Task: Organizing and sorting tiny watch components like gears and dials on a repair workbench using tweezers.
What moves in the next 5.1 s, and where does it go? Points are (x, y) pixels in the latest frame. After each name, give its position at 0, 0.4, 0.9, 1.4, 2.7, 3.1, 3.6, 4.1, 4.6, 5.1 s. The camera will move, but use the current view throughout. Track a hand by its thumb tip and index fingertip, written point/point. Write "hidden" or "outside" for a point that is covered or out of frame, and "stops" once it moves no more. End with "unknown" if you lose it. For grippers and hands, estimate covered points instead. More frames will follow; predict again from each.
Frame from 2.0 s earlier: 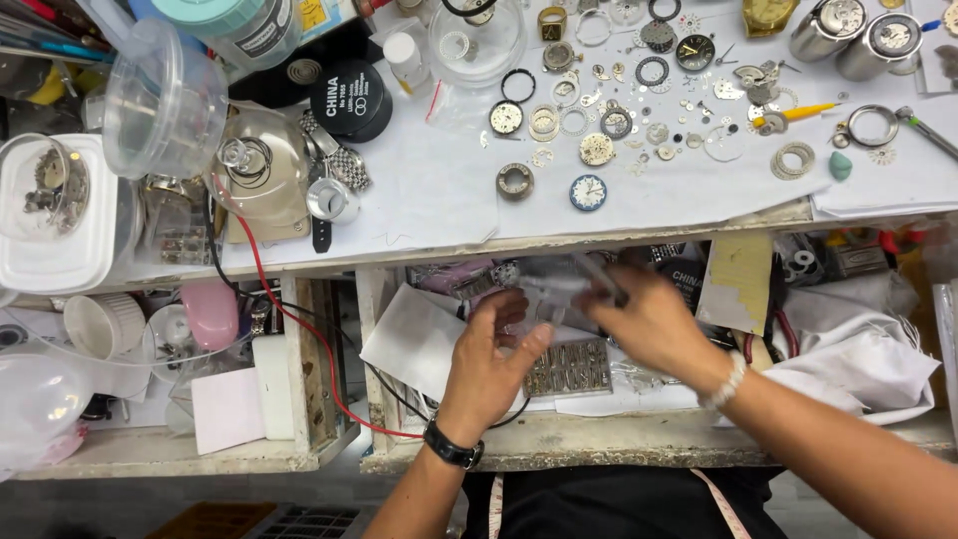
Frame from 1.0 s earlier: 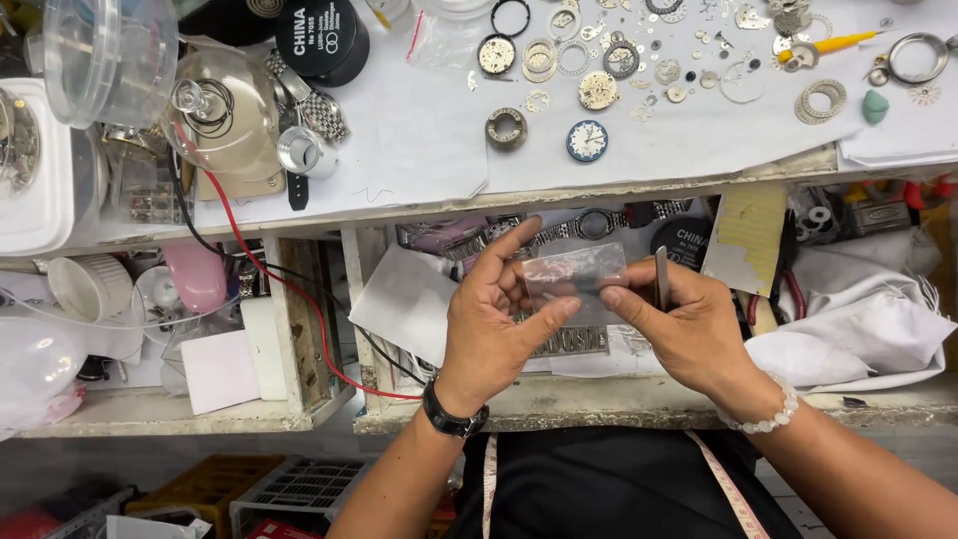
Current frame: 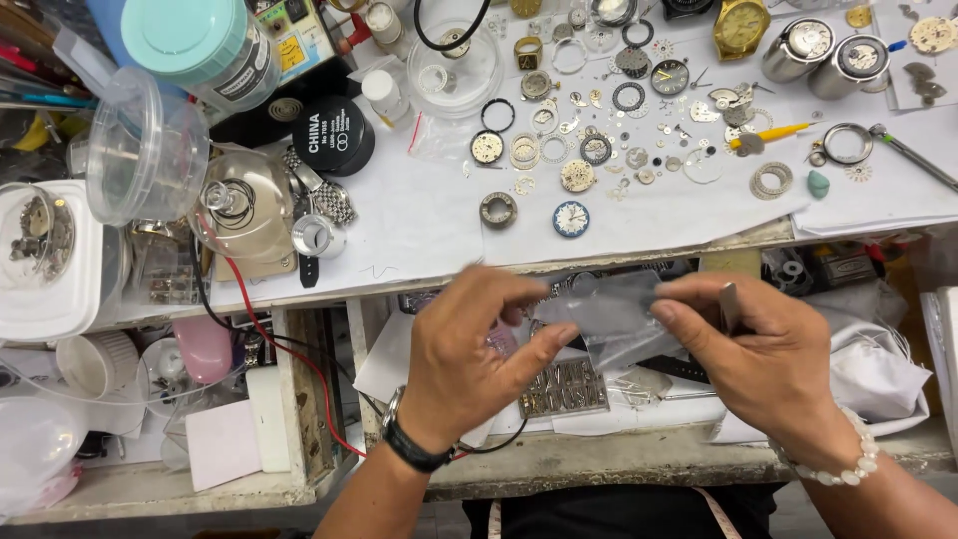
small clear plastic bag: (608, 317) (617, 269) (637, 281) (631, 293) (623, 247) stops
metal tweezers: (729, 307) (675, 254) (739, 252) (727, 252) (781, 305) (709, 310) (653, 312) stops
left hand: (570, 328)/(543, 293) (591, 264)/(556, 160) (550, 248)/(545, 159) (545, 246)/(543, 156) (586, 240)/(558, 163) (590, 239)/(561, 162) (589, 240)/(564, 163) stops
right hand: (661, 307)/(666, 292) (635, 258)/(660, 220) (678, 258)/(689, 251) (668, 267)/(680, 239) (799, 313)/(756, 267) (684, 336)/(694, 287) (631, 303)/(636, 283) (633, 296)/(635, 285) stops

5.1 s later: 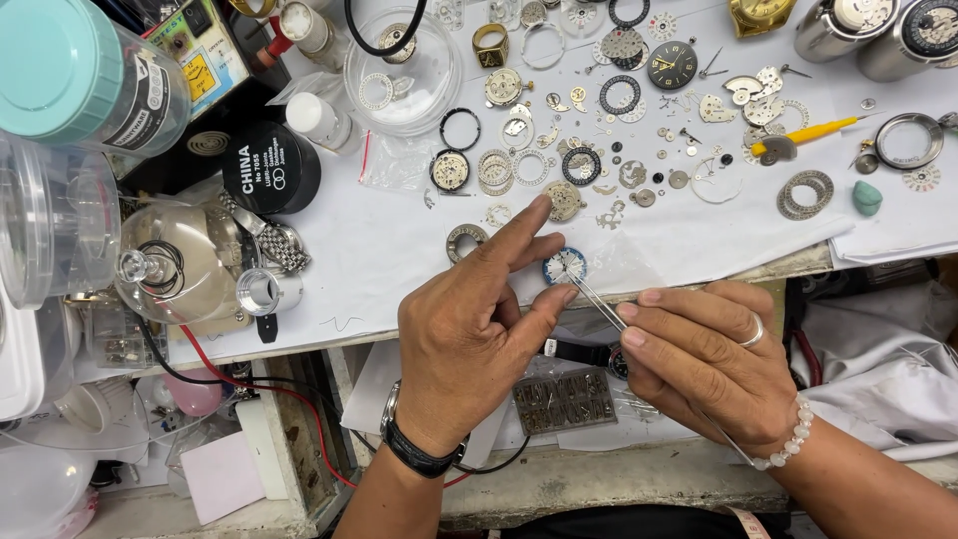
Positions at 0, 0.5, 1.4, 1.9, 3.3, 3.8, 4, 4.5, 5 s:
small clear plastic bag: (620, 275) (620, 275) (620, 275) (620, 275) (620, 275) (620, 275) (620, 275) (620, 275) (638, 379)
metal tweezers: (659, 367) (659, 367) (653, 363) (648, 362) (668, 376) (672, 346) (671, 343) (688, 359) (685, 427)
round watch movement with dark rim: (564, 268) (565, 268) (567, 266) (570, 263) (572, 268) (567, 275) (564, 277) (563, 282) (553, 286)
thin watch dial, blue and white with silver back: (564, 268) (565, 268) (567, 266) (572, 261) (572, 268) (567, 275) (564, 277) (563, 282) (553, 286)
left hand: (569, 285)/(539, 206) (565, 283)/(543, 209) (568, 278)/(548, 218) (570, 276)/(559, 260) (572, 284)/(557, 253) (569, 286)/(551, 243) (566, 286)/(543, 235) (523, 299)/(505, 230) (576, 296)/(525, 270)
right hand: (631, 342)/(629, 335) (632, 342)/(630, 336) (629, 344)/(621, 332) (627, 345)/(618, 332) (633, 358)/(638, 342) (632, 343)/(638, 338) (632, 309)/(627, 323) (657, 336)/(640, 326) (650, 408)/(647, 395)

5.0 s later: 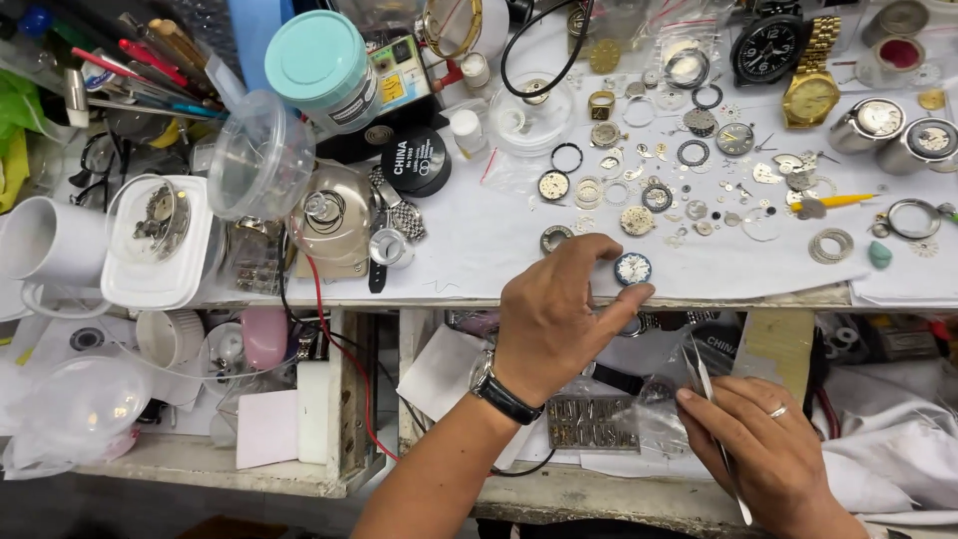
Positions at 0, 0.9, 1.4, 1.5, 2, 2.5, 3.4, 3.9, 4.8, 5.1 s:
small clear plastic bag: (672, 397) (658, 426) stops
metal tweezers: (717, 427) (702, 410) (702, 408) (704, 407) (724, 428) (697, 169) (672, 122) (666, 111) (655, 143) (656, 140)
round watch movement with dark rim: (632, 269) (588, 241) (563, 157) (565, 154) (567, 148) (578, 268) stops
thin watch dial, blue and white with silver back: (632, 269) (588, 241) (563, 157) (565, 154) (567, 148) (578, 268) stops
left hand: (647, 284)/(611, 255) (591, 260)/(556, 230) (554, 173)/(545, 147) (542, 165)/(553, 145) (550, 162)/(558, 139) (585, 286)/(552, 263) (580, 280)/(563, 258) stops
right hand: (686, 410)/(686, 393) (676, 397)/(673, 375) (672, 396)/(671, 371) (671, 397)/(672, 372) (697, 416)/(699, 388) (642, 192)/(646, 165) (616, 151)/(618, 142) (609, 136)/(615, 133) (604, 166)/(608, 156) (606, 162)/(608, 154)

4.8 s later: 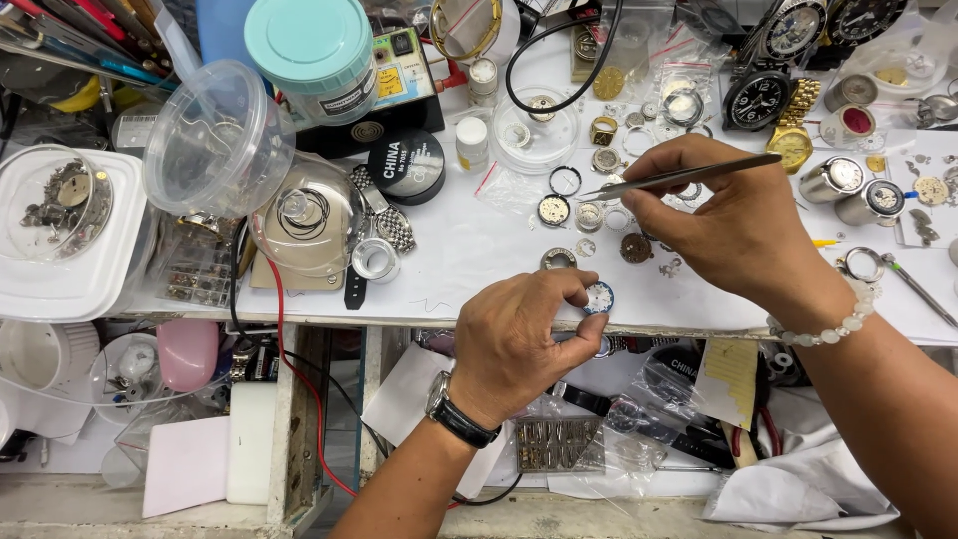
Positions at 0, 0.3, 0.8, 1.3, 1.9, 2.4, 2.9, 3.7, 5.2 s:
metal tweezers: (681, 175) (682, 172) (758, 205) (720, 386) (725, 387) (716, 386) (717, 389) (722, 384) (715, 506)
round watch movement with dark rim: (597, 298) (596, 298) (601, 299) (625, 294) stops
thin watch dial, blue and white with silver back: (597, 298) (596, 298) (602, 299) (634, 293) (639, 293) (642, 294) (642, 293) (640, 289) hidden
left hand: (594, 302)/(588, 284) (592, 302)/(586, 285) (602, 303)/(595, 286) (636, 302)/(615, 291) (640, 299)/(616, 296) (649, 303)/(613, 291) (649, 305)/(610, 290) (638, 314)/(623, 258) (530, 370)/(570, 345)
right hand: (627, 192)/(631, 182) (628, 188)/(630, 180) (687, 198)/(696, 183) (694, 362)/(699, 357) (698, 360)/(702, 353) (688, 376)/(696, 354) (687, 364)/(692, 354) (698, 368)/(696, 351) (685, 496)/(697, 469)

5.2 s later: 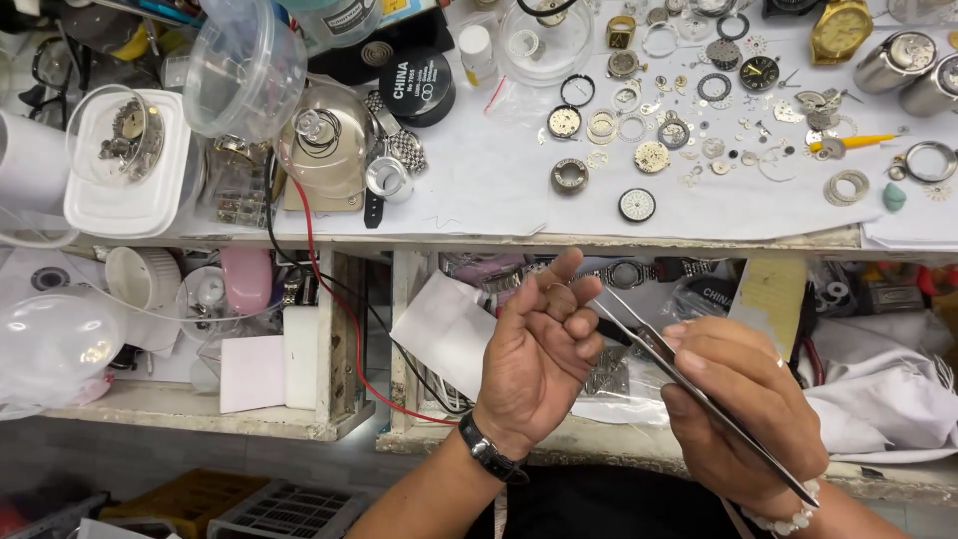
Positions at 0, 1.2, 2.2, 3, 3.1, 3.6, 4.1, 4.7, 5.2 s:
metal tweezers: (704, 395) (732, 242) (655, 144) (655, 146) (672, 151) (799, 288) (774, 290) (764, 290) (761, 289)
thin watch dial, blue and white with silver back: hidden (622, 142) (580, 89) stops
left hand: (534, 279)/(577, 257) (543, 291)/(600, 264) (587, 312)/(599, 274) (596, 311)/(605, 272) (604, 314)/(604, 273) (643, 231)/(632, 174) (648, 223)/(639, 175) (655, 219)/(628, 177) (649, 220)/(618, 170)
right hand: (675, 387)/(687, 360) (695, 195)/(691, 194) (628, 119)/(617, 113) (633, 129)/(622, 117) (647, 130)/(641, 116) (775, 274)/(788, 247) (746, 283)/(765, 261) (738, 279)/(759, 264) (735, 275)/(754, 263)

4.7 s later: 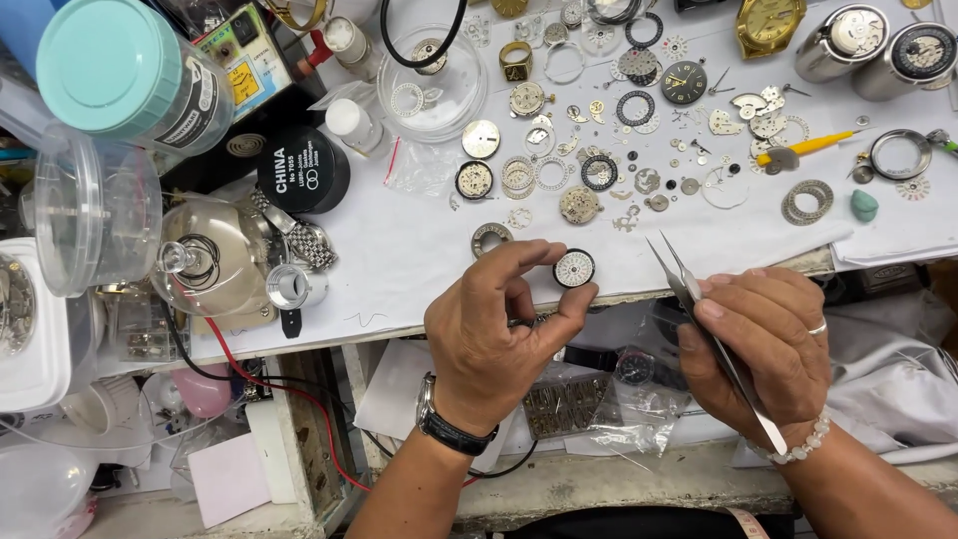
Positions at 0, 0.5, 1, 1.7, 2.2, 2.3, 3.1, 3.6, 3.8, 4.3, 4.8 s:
metal tweezers: (718, 344) (715, 341) (715, 342) (662, 432) (670, 431) (664, 439) (639, 465) (653, 461) (747, 427) (761, 336) (737, 385)
round watch movement with dark rim: (573, 269) (570, 269) (536, 320) (530, 369) (539, 364) (543, 366) (557, 374) (559, 378) (562, 370) (571, 265) (560, 264)
left hand: (586, 278)/(538, 251) (580, 278)/(525, 245) (549, 340)/(488, 288) (507, 384)/(533, 342) (525, 387)/(530, 340) (532, 391)/(532, 344) (552, 399)/(537, 360) (554, 402)/(539, 360) (569, 379)/(544, 331) (569, 268)/(562, 214) (498, 258)/(459, 193)
right hand: (690, 331)/(708, 315) (686, 325)/(702, 313) (685, 324)/(698, 310) (617, 410)/(627, 393) (643, 434)/(632, 398) (636, 432)/(616, 395) (615, 455)/(591, 433) (628, 458)/(608, 434) (685, 414)/(697, 376) (723, 309)/(729, 280) (682, 340)/(691, 308)

